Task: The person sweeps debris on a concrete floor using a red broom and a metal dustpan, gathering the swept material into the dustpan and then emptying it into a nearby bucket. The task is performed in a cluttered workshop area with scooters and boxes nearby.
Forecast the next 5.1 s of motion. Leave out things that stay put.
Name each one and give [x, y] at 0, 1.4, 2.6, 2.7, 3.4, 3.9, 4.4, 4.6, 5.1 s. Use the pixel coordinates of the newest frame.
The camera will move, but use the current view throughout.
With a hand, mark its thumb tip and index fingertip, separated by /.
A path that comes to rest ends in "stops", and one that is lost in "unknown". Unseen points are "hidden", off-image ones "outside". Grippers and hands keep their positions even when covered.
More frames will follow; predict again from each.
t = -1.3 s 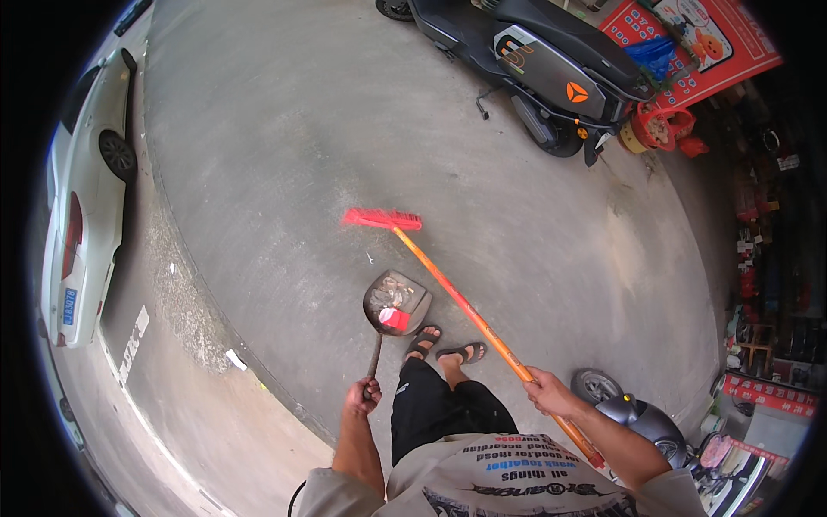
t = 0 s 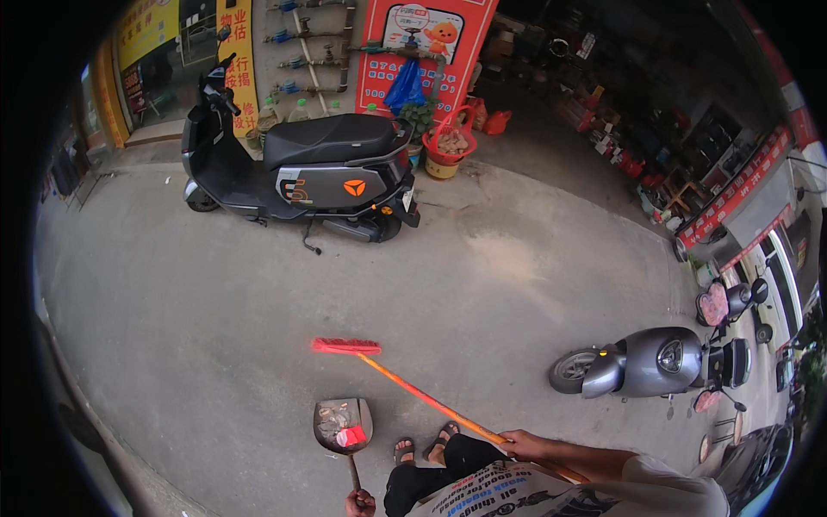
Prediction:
red broom with orange handle: [420, 394] [644, 279] [701, 283] [702, 284] [722, 301] [726, 294] [722, 282] [721, 287] [716, 307]
long-handled metal dustpan: [342, 427] [589, 241] [686, 253] [687, 254] [707, 273] [712, 275] [713, 278] [714, 287] [713, 318]
small red and white carton: [350, 436] [587, 247] [684, 255] [686, 256] [706, 275] [712, 278] [714, 281] [715, 291] [715, 321]
left hand: [358, 490]/[357, 494] [566, 244]/[564, 242] [674, 243]/[674, 242] [676, 244]/[676, 243] [700, 268]/[700, 268] [709, 279]/[709, 279] [718, 296]/[719, 297] [722, 308]/[722, 309] [722, 336]/[724, 336]
right hand: [503, 447]/[496, 445] [640, 306]/[635, 310] [698, 282]/[695, 286] [699, 282]/[696, 287] [722, 309]/[721, 312] [734, 311]/[732, 313] [736, 304]/[735, 303] [735, 303]/[732, 301] [723, 311]/[721, 310]

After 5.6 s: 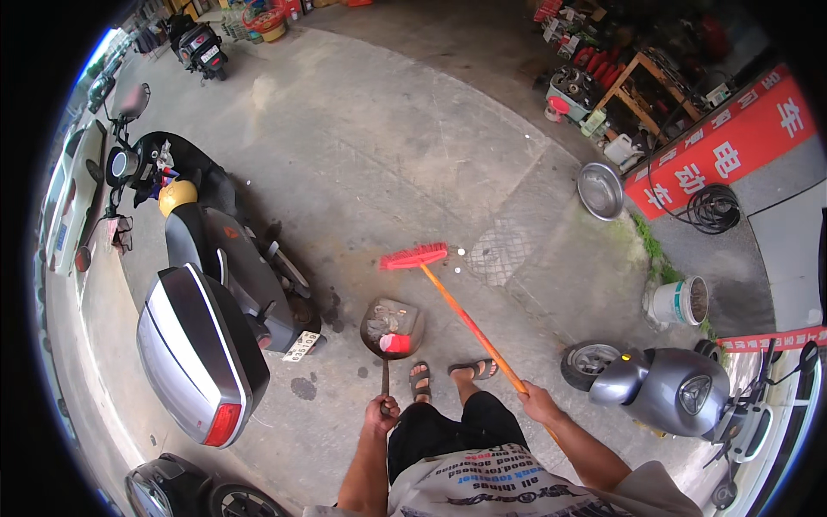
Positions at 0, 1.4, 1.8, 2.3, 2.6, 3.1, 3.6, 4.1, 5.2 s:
red broom with orange handle: [465, 318] [470, 327] [473, 329] [469, 328] [483, 333] [492, 331] [478, 321] [454, 339] [507, 291]
long-handled metal dustpan: [392, 330] [405, 320] [405, 321] [411, 322] [412, 322] [414, 314] [416, 310] [409, 312] [428, 300]
small red and white carton: [395, 344] [405, 334] [405, 336] [412, 337] [413, 336] [413, 327] [412, 323] [406, 326] [424, 318]
small white bottle cap: [457, 270] [457, 270] [457, 270] [457, 270] [457, 270] [457, 270] [417, 306] hidden hidden
left hand: [385, 394]/[384, 398] [390, 381]/[389, 385] [391, 383]/[389, 387] [394, 383]/[393, 387] [398, 380]/[396, 385] [406, 363]/[406, 367] [409, 359]/[408, 363] [406, 361]/[405, 365] [407, 349]/[406, 352]
right hand: [522, 394]/[521, 388] [515, 399]/[513, 391] [517, 407]/[514, 402] [514, 407]/[511, 399] [512, 399]/[508, 394] [518, 408]/[514, 407] [521, 405]/[516, 402] [527, 429]/[521, 425] [553, 396]/[548, 397]

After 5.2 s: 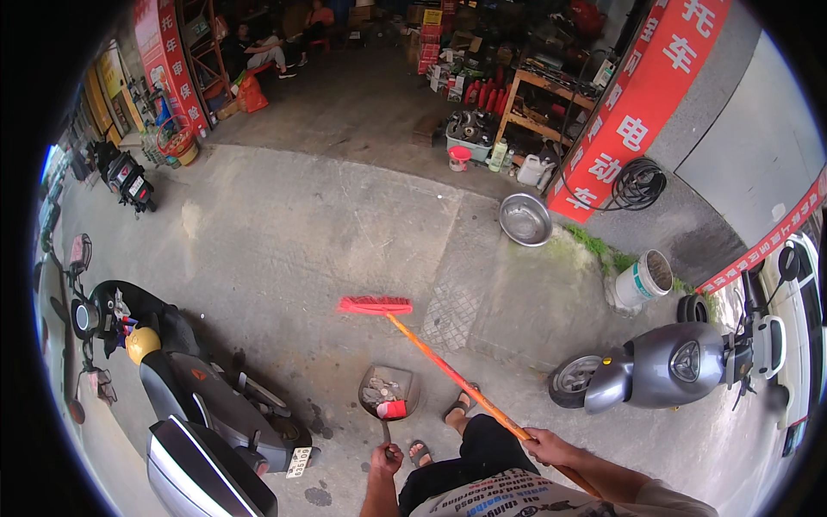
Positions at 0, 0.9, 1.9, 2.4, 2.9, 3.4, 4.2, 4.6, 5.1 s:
red broom with orange handle: [447, 370] [487, 186] [453, 141] [449, 148] [450, 163] [495, 155] [603, 227] [649, 255] [676, 275]
long-handled metal dustpan: [389, 393] [414, 218] [413, 196] [411, 199] [412, 196] [429, 177] [531, 194] [597, 226] [662, 235]
small red and white carton: [392, 410] [402, 262] [408, 250] [407, 251] [405, 251] [416, 236] [496, 247] [554, 268] [623, 260]
left hand: [388, 441]/[387, 445] [406, 235]/[405, 235] [406, 193]/[406, 192] [409, 194]/[409, 194] [408, 193]/[408, 192] [412, 173]/[412, 174] [491, 165]/[492, 166] [571, 179]/[568, 177] [653, 188]/[651, 184]
right hand: [527, 444]/[524, 446] [536, 246]/[532, 248] [495, 166]/[495, 167] [518, 164]/[515, 167] [522, 180]/[519, 188] [557, 193]/[557, 194] [577, 258]/[579, 269] [612, 275]/[613, 285] [633, 288]/[634, 296]

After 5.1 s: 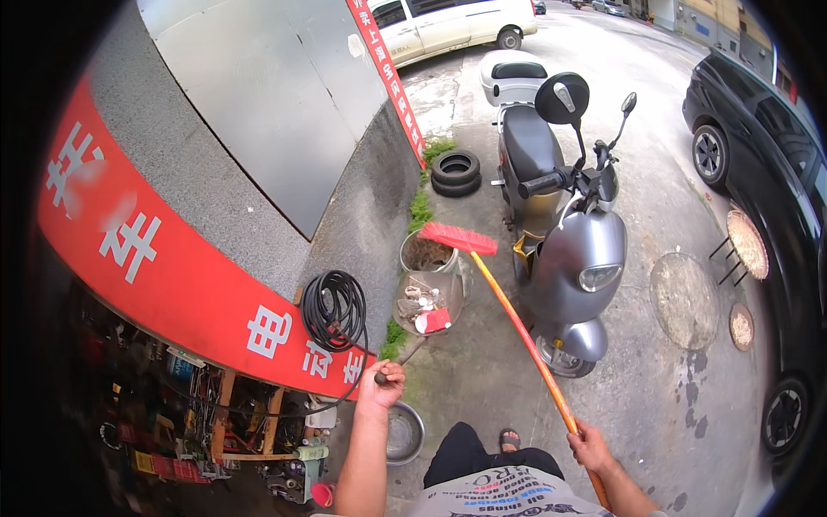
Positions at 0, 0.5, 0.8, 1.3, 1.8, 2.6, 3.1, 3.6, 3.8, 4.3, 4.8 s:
red broom with orange handle: [519, 327] [508, 265] [493, 234] [477, 200] [484, 206] [440, 167] [409, 144] [385, 152] [375, 152] hidden hidden
long-handled metal dustpan: [429, 304] [408, 229] [417, 232] [396, 192] [424, 179] [428, 215] [428, 215] [428, 215] hidden hidden hidden
small red and white carton: [433, 321] [406, 259] [409, 254] [427, 267] [446, 280] [446, 280] [446, 280] hidden hidden hidden hidden
left hand: [386, 360]/[382, 367] [383, 257]/[383, 259] [415, 268]/[411, 265] [399, 234]/[387, 233] [409, 186]/[408, 188] [410, 202]/[406, 205] [392, 289]/[394, 290] [427, 355]/[425, 357] [439, 363]/[435, 365] [446, 388]/[442, 392] [461, 479]/[458, 477]
right hand: [570, 438]/[570, 423] [544, 367]/[546, 357] [526, 315]/[529, 310] [513, 255]/[512, 255] [505, 240]/[504, 243] [452, 163]/[447, 170] [409, 130]/[410, 131] [386, 154]/[387, 153] [377, 166]/[379, 166] [328, 262]/[325, 262] [352, 380]/[354, 381]

